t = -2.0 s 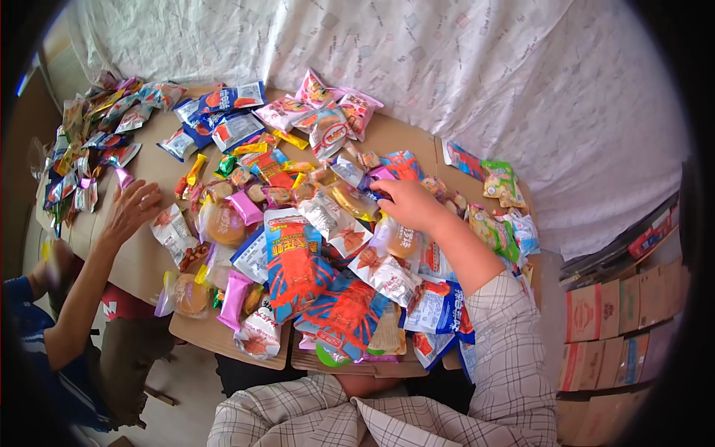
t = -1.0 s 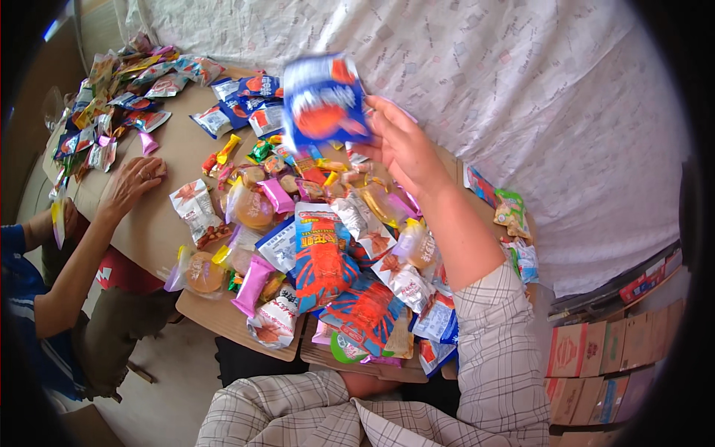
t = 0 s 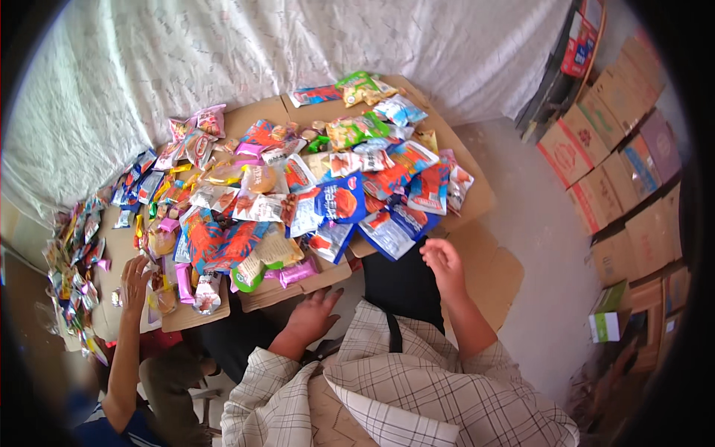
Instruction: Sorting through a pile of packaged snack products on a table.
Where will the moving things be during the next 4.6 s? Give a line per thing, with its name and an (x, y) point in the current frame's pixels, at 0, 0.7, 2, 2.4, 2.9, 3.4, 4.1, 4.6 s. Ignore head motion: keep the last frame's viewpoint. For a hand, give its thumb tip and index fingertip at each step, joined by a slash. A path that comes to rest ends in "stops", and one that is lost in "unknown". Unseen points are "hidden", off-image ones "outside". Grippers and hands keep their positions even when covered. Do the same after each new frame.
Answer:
red and blue crayfish packet: (399, 167) (399, 167) (321, 99) (270, 105) stops
red and blue crayfish packet: (429, 188) (429, 188) (429, 188) (429, 188) (421, 187) (429, 193) (311, 96) (311, 96)
left hand: (336, 319)/(340, 291) (324, 349)/(323, 329) (329, 345)/(329, 331) (321, 346)/(327, 335) (319, 344)/(321, 337) (317, 345)/(320, 336) (327, 347)/(326, 333) (325, 346)/(329, 330)
right hand: (427, 253)/(424, 243) (412, 197)/(413, 181) (330, 107)/(327, 96) (379, 206)/(376, 195) (429, 198)/(431, 185) (449, 212)/(445, 199) (373, 177)/(360, 164) (414, 232)/(403, 225)

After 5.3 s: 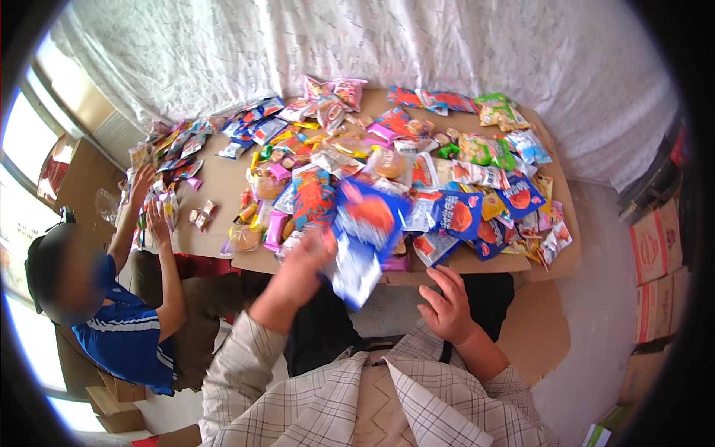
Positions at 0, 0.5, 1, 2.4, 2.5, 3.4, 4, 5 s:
blue and white snack pouch: (363, 237) (269, 120) (269, 120) (269, 120) (269, 120) hidden hidden hidden
blue and white snack pouch: (447, 212) (447, 212) (438, 226) (392, 269) (400, 267) (265, 114) (264, 122) (264, 122)
blue and white snack pouch: (433, 246) (433, 246) (433, 246) (469, 213) (470, 217) hidden hidden hidden
red and blue crayfish packet: (348, 217) (348, 217) (348, 217) (348, 217) (348, 217) (348, 217) (351, 225) (337, 114)
green snack bag: (374, 238) (374, 238) (374, 238) (374, 238) (374, 238) (374, 238) (374, 238) (358, 249)
left hand: (327, 241)/(332, 227) (338, 233)/(331, 208) (376, 293)/(379, 258) (374, 275)/(380, 257) (377, 271)/(385, 251) (240, 136)/(235, 134) (337, 260)/(341, 222) (365, 292)/(387, 271)
right hand: (419, 305)/(418, 291) (440, 276)/(438, 264) (474, 234)/(473, 218) (502, 225)/(493, 223) (492, 234)/(483, 226) (422, 280)/(407, 278) (404, 291)/(396, 282) (401, 270)/(389, 266)

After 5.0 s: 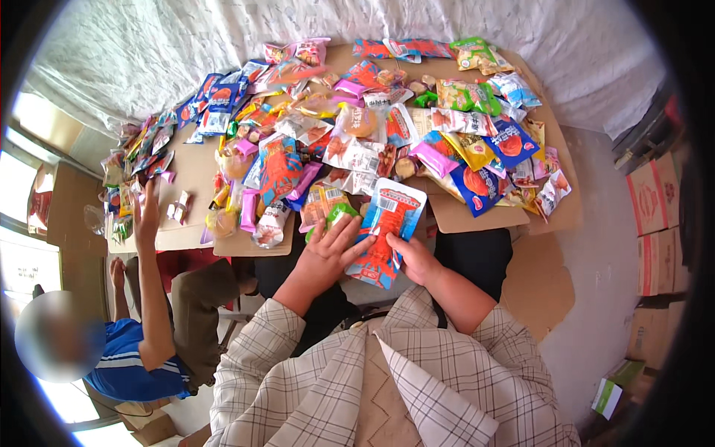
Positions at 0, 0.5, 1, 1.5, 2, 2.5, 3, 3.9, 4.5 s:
red and blue crayfish packet: (298, 76) (377, 62) (377, 62) (377, 62) (377, 62) (377, 62) (377, 62) hidden hidden
red and blue crayfish packet: (385, 232) (402, 243) (385, 276) (489, 84) (486, 98) (504, 59) (468, 101) (385, 61) (385, 61)
green snack bag: (338, 217) (352, 236) (358, 235) (438, 66) (478, 54) stops
green snack bag: (468, 97) (468, 97) (468, 97) (459, 98) (452, 98) (459, 47) (459, 59) stops
pink snack bag: (320, 203) (320, 203) (320, 203) (320, 203) (320, 203) (320, 203) (320, 203) (336, 203) (332, 199)
left hand: (353, 261)/(372, 236) (335, 251)/(347, 233) (332, 237)/(345, 213) (343, 253)/(341, 218) (338, 250)/(338, 220) (341, 250)/(339, 222) (338, 245)/(335, 214) (325, 232)/(333, 207) (342, 238)/(325, 217)
right hand: (388, 233)/(376, 229) (399, 253)/(392, 233) (391, 277)/(376, 264) (484, 94)/(482, 89) (484, 101)/(490, 108) (501, 58)/(501, 63) (471, 94)/(472, 86) (362, 232)/(351, 207) (361, 189)/(355, 180)

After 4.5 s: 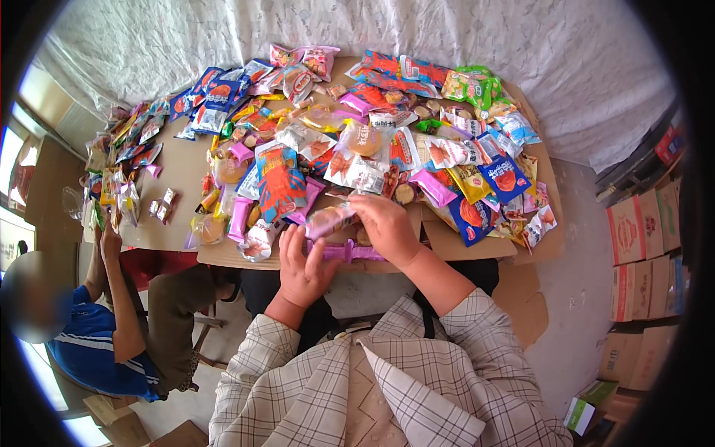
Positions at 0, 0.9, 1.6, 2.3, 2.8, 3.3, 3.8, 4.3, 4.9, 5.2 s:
pink snack bag: (332, 219) (339, 215) (289, 102) (361, 165) (245, 85) (243, 106) stops
red and blue crayfish packet: (279, 182) (279, 182) (279, 182) (279, 182) (279, 182) (284, 180) (275, 179) (342, 234) (352, 231) (360, 86)
left hand: (333, 256)/(320, 236) (354, 278)/(339, 240) (282, 137)/(287, 140) (323, 157)/(326, 162) (277, 142)/(278, 137) (285, 223)/(277, 183) (258, 210)/(260, 180) (343, 287)/(356, 269) (344, 273)/(351, 251) (350, 275)/(361, 250)
right hand: (359, 210)/(354, 200) (374, 206)/(367, 207) (371, 214)/(361, 208) (363, 226)/(358, 221) (356, 235)/(357, 230) (351, 245)/(351, 233) (339, 265)/(332, 253) (354, 232)/(339, 204) (356, 231)/(360, 195) (408, 87)/(397, 81)

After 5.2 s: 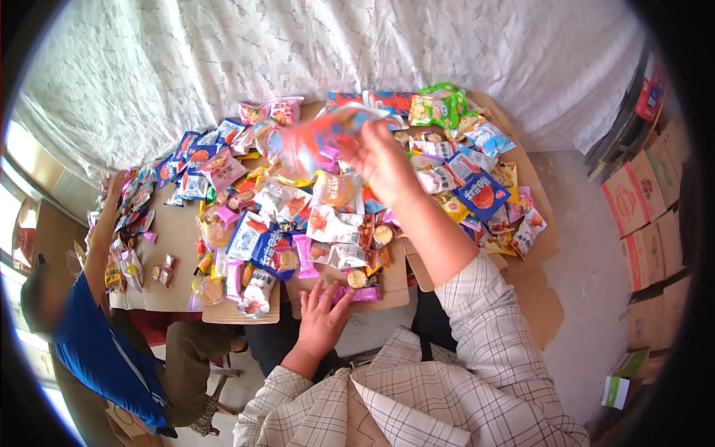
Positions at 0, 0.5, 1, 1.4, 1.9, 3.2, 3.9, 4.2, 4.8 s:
red and blue crayfish packet: (324, 136) (342, 104) stops
red and blue crayfish packet: (343, 141) (343, 141) (343, 141) (343, 141) (343, 141) (337, 177) (371, 99) (388, 115) (388, 115)
yellow snack packet: hidden hidden hidden hidden hidden (360, 162) (360, 162) (341, 146) (338, 149)
left hand: (347, 316)/(353, 291) (340, 299)/(349, 285) (365, 318)/(372, 292) (366, 317)/(370, 292) (366, 318)/(370, 293) (369, 310)/(369, 290) (369, 311)/(370, 290) unknown
right hand: (364, 133)/(356, 126) (387, 164)/(383, 157) (362, 153)/(358, 145) (401, 157)/(403, 159) (366, 138)/(359, 128) (385, 170)/(378, 165) (370, 115)/(372, 110) (358, 165)/(352, 138) (362, 154)/(365, 148)

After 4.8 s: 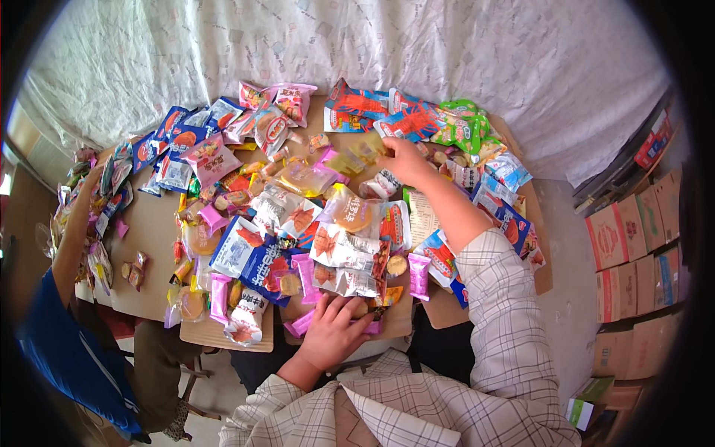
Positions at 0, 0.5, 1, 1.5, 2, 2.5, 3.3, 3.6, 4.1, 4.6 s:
yellow snack packet: (355, 156) (404, 157) (406, 191) (412, 254) (336, 329) (350, 327) (422, 232) stops
yellow snack packet: (481, 256) (481, 256) (481, 256) (481, 256) (481, 256) (481, 256) (482, 254) (482, 253) (511, 261) (518, 267)
left hand: (367, 337)/(370, 316) (357, 328)/(368, 313) (359, 324)/(371, 306) (361, 320)/(374, 302) (329, 286)/(359, 282) (362, 323)/(369, 293) (349, 319)/(364, 303) stops
right hand: (375, 163)/(378, 157) (438, 166)/(435, 159) (440, 201)/(436, 196) (450, 258)/(447, 253) (372, 329)/(362, 327) (383, 326)/(372, 318) (464, 260)/(473, 240) (477, 267)/(491, 247) (520, 264)/(516, 261) (526, 280)/(523, 273)

